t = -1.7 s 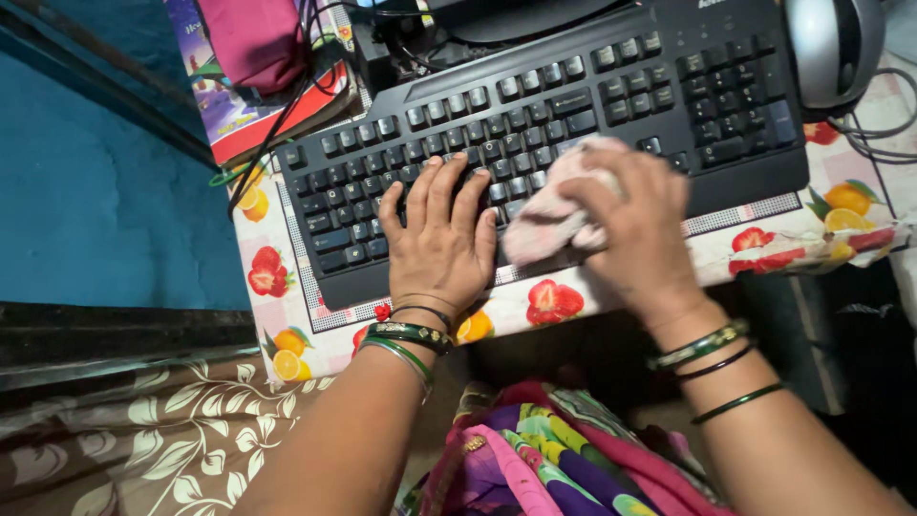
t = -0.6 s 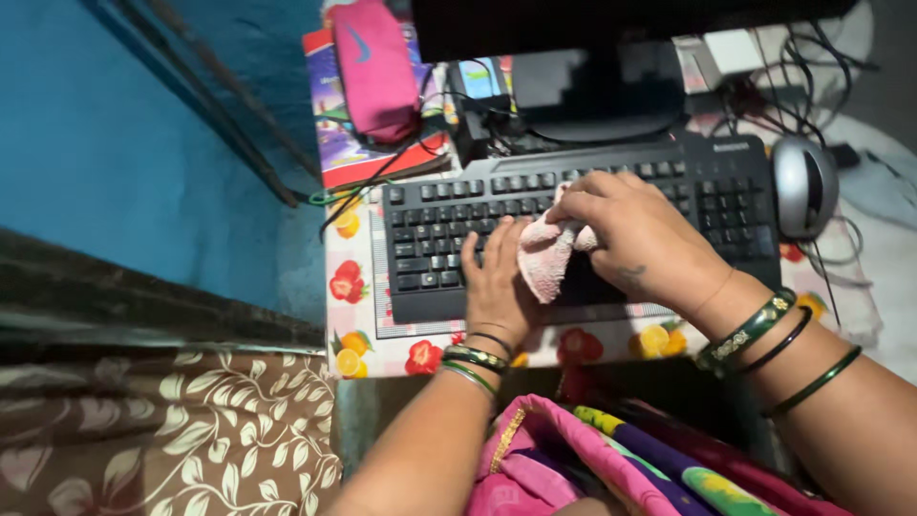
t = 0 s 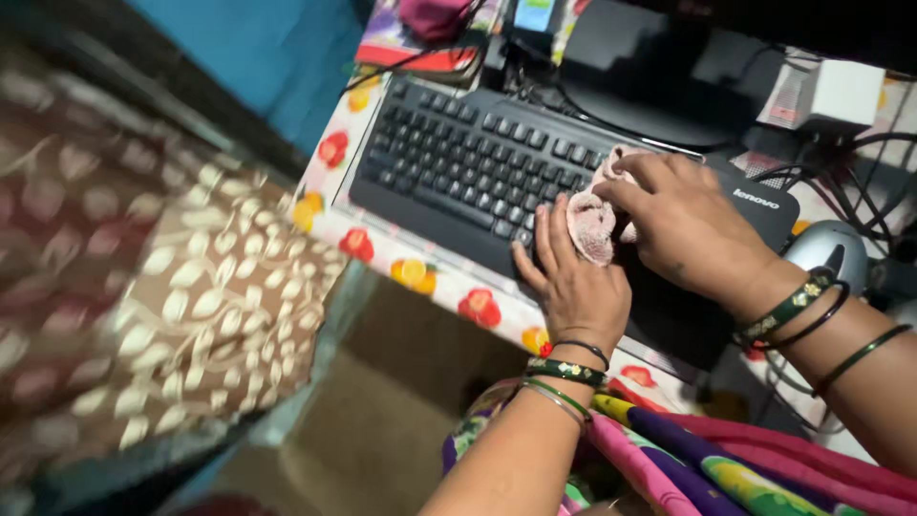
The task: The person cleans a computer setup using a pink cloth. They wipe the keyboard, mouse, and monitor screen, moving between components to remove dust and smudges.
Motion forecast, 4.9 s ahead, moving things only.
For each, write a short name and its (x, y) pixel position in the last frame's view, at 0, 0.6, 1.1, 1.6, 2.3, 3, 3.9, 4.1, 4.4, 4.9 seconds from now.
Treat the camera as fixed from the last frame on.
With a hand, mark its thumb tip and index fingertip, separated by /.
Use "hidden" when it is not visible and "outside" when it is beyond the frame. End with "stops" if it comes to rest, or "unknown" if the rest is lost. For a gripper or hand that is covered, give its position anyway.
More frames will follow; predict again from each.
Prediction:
pink cloth: (599, 215) (622, 180) (629, 122) (690, 176) (872, 199) (891, 188) (887, 213) (916, 240) outside outside
left hand: (608, 261)/(584, 207) (696, 180)/(637, 128) (683, 139)/(614, 91) (755, 162)/(660, 143) outside/(852, 159) (914, 280)/(843, 221) (873, 285)/(809, 214) (858, 277)/(805, 204) (860, 280)/(823, 207) (872, 273)/(828, 213)
right hand: (639, 240)/(601, 193) (701, 195)/(644, 146) (701, 166)/(632, 101) (770, 190)/(681, 154) outside/(874, 151) outside/(913, 160) outside/(896, 187) outside outside outside

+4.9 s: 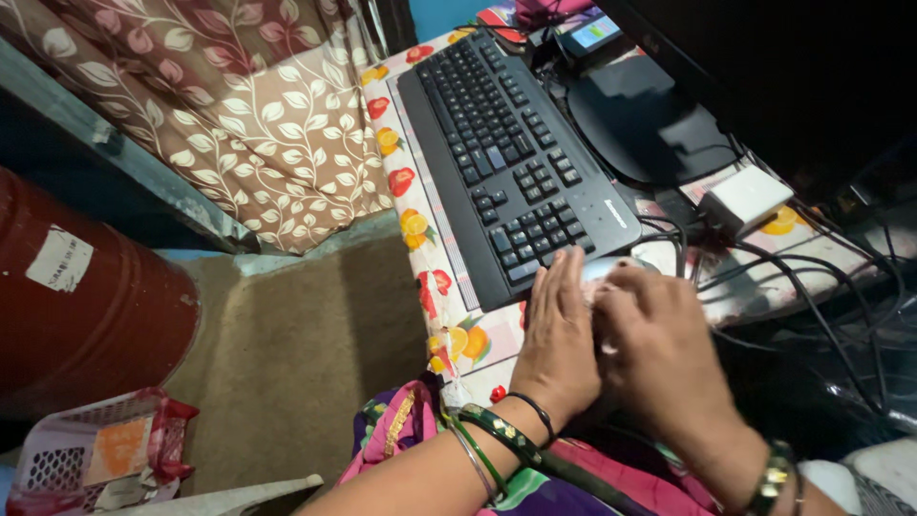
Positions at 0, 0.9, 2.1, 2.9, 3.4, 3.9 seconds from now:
pink cloth: (602, 308) outside outside outside outside (814, 157)
left hand: (595, 324)/(572, 246) (805, 237)/(779, 113) (753, 252)/(753, 148) (755, 254)/(763, 157) (761, 259)/(762, 155) (743, 257)/(749, 175)
right hand: (615, 337)/(605, 292) (904, 74)/outside outside outside outside (794, 149)/(878, 114)

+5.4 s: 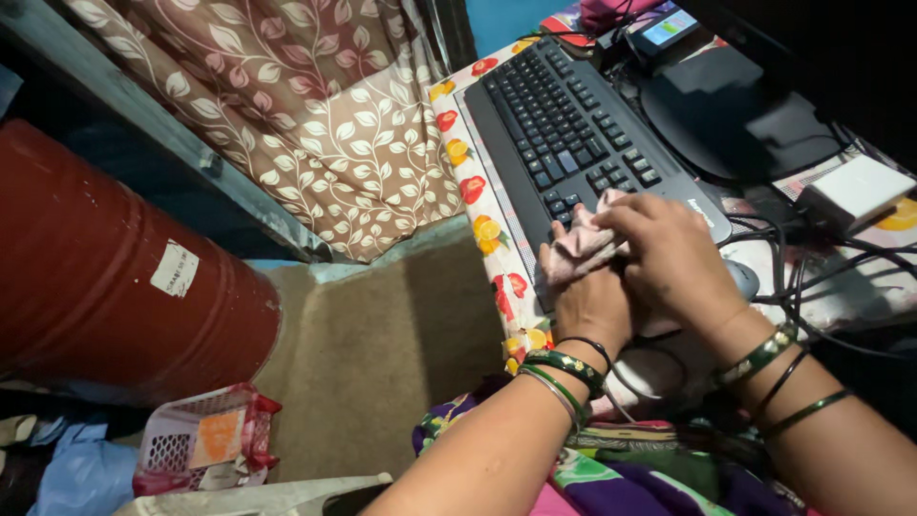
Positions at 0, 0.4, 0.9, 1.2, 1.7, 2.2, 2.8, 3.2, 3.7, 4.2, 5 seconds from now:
pink cloth: (587, 241) (590, 233) (640, 206) (581, 236) (599, 235) (606, 235) (600, 251) (656, 206) (653, 207) (650, 237) (632, 225)
left hand: (632, 262)/(610, 213) (629, 271)/(605, 223) (634, 264)/(596, 229) (623, 267)/(588, 218) (626, 285)/(597, 265) (622, 284)/(592, 237) (630, 281)/(595, 222) (633, 274)/(590, 233) (628, 274)/(587, 234) stops
right hand: (630, 263)/(601, 227) (647, 249)/(611, 185) (673, 233)/(666, 154) (625, 257)/(596, 217) (633, 274)/(601, 223) (638, 272)/(618, 235) (639, 285)/(601, 241) (694, 242)/(680, 177) (690, 232)/(679, 200) (672, 258)/(661, 230) (664, 249)/(651, 199)

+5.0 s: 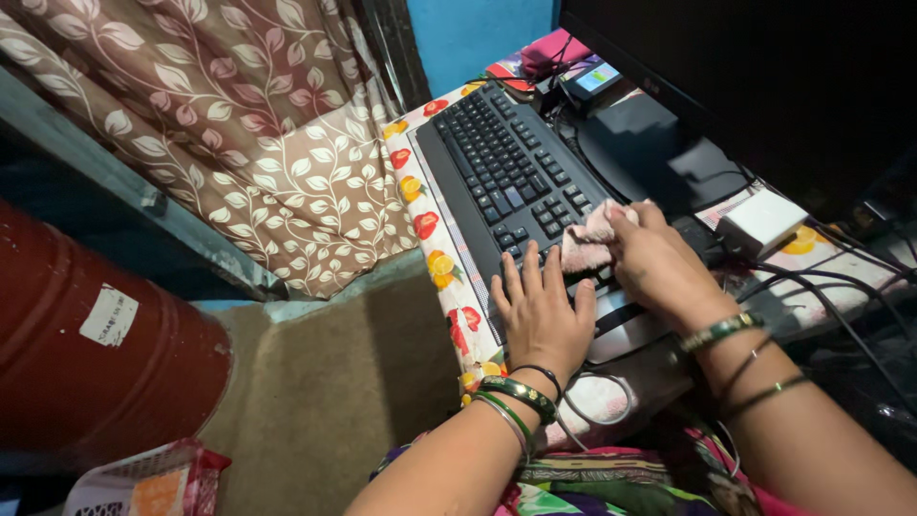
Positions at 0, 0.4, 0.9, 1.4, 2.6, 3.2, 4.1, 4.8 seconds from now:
pink cloth: (593, 238) (598, 247) (583, 226) (589, 232) (578, 228) (582, 228) (591, 240) (594, 248)
right hand: (624, 260)/(611, 213) (631, 263)/(617, 225) (607, 229)/(602, 212) (617, 242)/(602, 216) (603, 234)/(595, 221) (607, 234)/(600, 223) (625, 258)/(612, 237) (626, 262)/(619, 239)

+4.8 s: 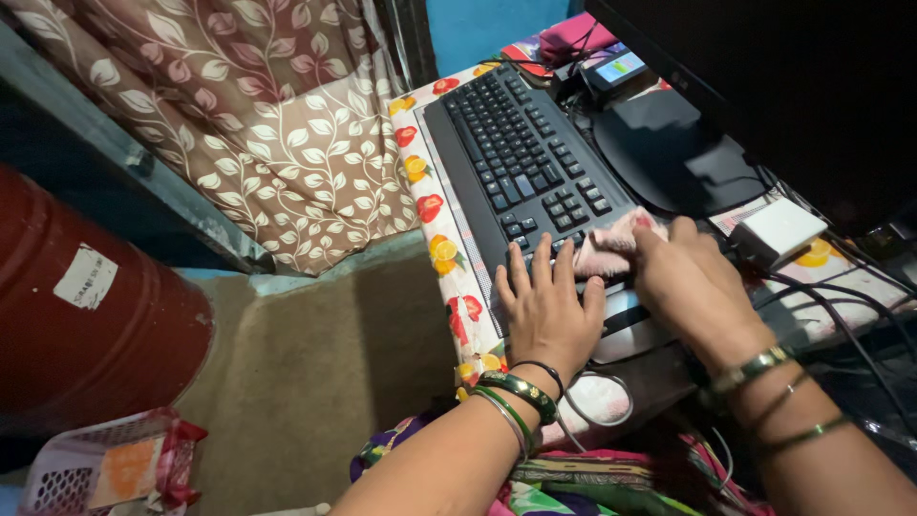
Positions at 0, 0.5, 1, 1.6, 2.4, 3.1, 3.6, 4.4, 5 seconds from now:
pink cloth: (612, 245) (594, 214) (591, 211) (589, 208) (592, 208) (598, 225) (594, 210) (605, 231) (601, 221)
right hand: (646, 261)/(638, 237) (618, 229)/(610, 214) (615, 221)/(610, 202) (614, 218)/(611, 198) (617, 225)/(615, 202) (628, 238)/(621, 214) (621, 217)/(617, 204) (634, 251)/(628, 228) (634, 236)/(615, 214)

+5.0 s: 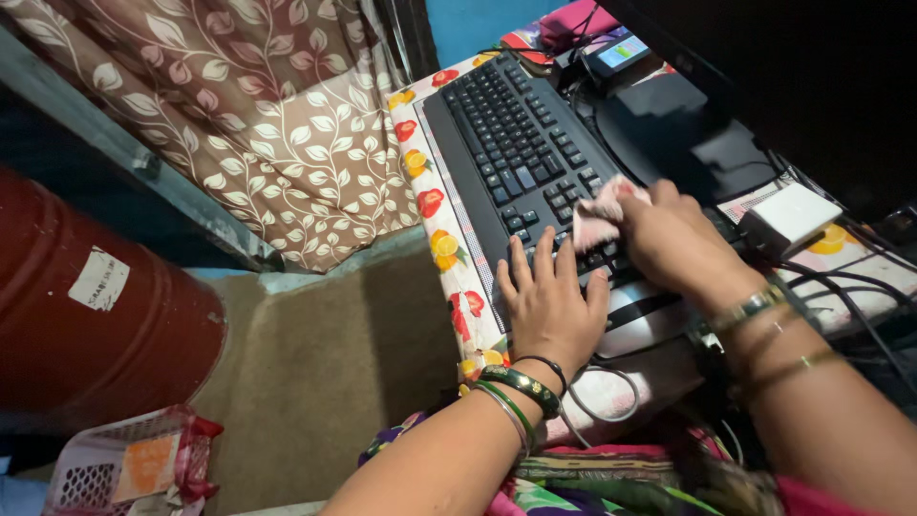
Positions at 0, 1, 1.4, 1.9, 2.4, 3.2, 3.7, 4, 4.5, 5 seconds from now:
pink cloth: (605, 214) (595, 207) (610, 227) (614, 232) (606, 219) (604, 229) (604, 230) (600, 206) (630, 195) (638, 191)
left hand: (600, 275)/(564, 238) (600, 271)/(566, 233) (604, 270)/(567, 230) (600, 272)/(568, 231) (602, 268)/(566, 230) (601, 271)/(565, 230) (598, 270)/(564, 229) (601, 267)/(567, 230) (617, 268)/(534, 237) (608, 268)/(533, 230)
right hand: (638, 227)/(619, 205) (623, 215)/(612, 197) (640, 244)/(630, 217) (649, 252)/(638, 228) (635, 237)/(633, 202) (643, 243)/(635, 223) (642, 242)/(628, 232) (627, 201)/(614, 195) (664, 203)/(634, 182) (665, 212)/(642, 185)

